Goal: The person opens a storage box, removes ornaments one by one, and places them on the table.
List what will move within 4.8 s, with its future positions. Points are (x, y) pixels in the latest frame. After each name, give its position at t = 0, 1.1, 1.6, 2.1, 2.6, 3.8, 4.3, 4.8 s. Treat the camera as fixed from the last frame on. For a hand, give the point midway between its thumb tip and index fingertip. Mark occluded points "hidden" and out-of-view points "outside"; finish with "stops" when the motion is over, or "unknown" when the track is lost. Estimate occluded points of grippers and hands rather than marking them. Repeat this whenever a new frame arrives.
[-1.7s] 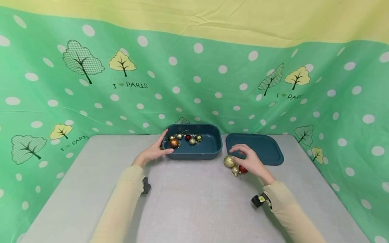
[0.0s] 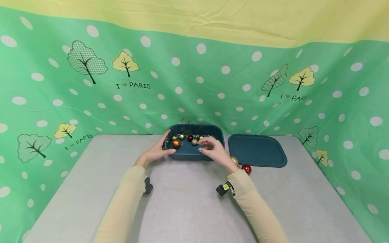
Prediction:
small glittery gold ornament: (194, 142) (195, 142) (194, 144) (194, 147) (193, 143) (208, 149) (220, 151) (234, 156)
right hand: (197, 146) (191, 139) (190, 143) (191, 147) (190, 143) (205, 149) (217, 152) (232, 156)

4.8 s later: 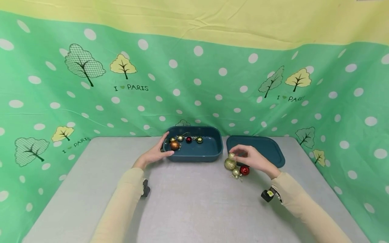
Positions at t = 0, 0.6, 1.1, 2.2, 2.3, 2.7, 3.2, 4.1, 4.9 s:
small glittery gold ornament: (232, 157) (246, 160) (252, 164) (253, 170) stops
right hand: (230, 157) (244, 160) (252, 165) (252, 159) (250, 158) (234, 154) (217, 146) (200, 138) (196, 137)

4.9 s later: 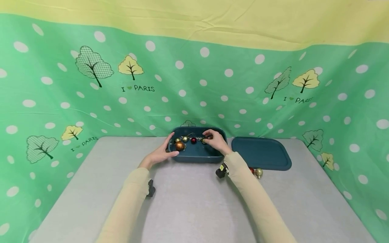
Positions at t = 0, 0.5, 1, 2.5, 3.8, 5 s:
small shiny gold ornament: (204, 141) (202, 141) (200, 144) (208, 151) (246, 164) (266, 174)
right hand: (201, 137) (199, 142) (198, 145) (207, 152) (246, 165) (267, 176)

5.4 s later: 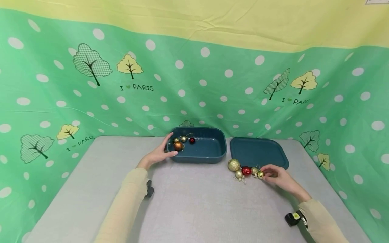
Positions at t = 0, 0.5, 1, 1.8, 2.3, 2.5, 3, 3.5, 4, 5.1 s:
right hand: (261, 176) (265, 170) (246, 165) (216, 156) (202, 152) (196, 151) (185, 151) (178, 146) stops

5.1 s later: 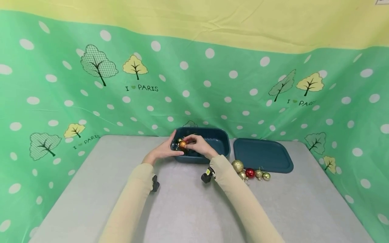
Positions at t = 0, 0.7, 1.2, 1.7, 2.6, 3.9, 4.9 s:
orange ornament: (183, 144) (194, 144) (201, 145) (213, 147) (241, 157) (260, 175) (257, 181)
right hand: (181, 144) (192, 144) (200, 144) (213, 146) (242, 155) (260, 177) (256, 178)

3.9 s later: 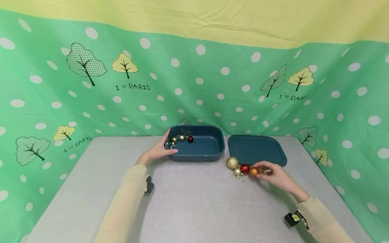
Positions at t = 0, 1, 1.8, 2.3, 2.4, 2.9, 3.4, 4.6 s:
right hand: (254, 173) (250, 174) (228, 165) (215, 159) (212, 159) (200, 157) (191, 155) (185, 140)

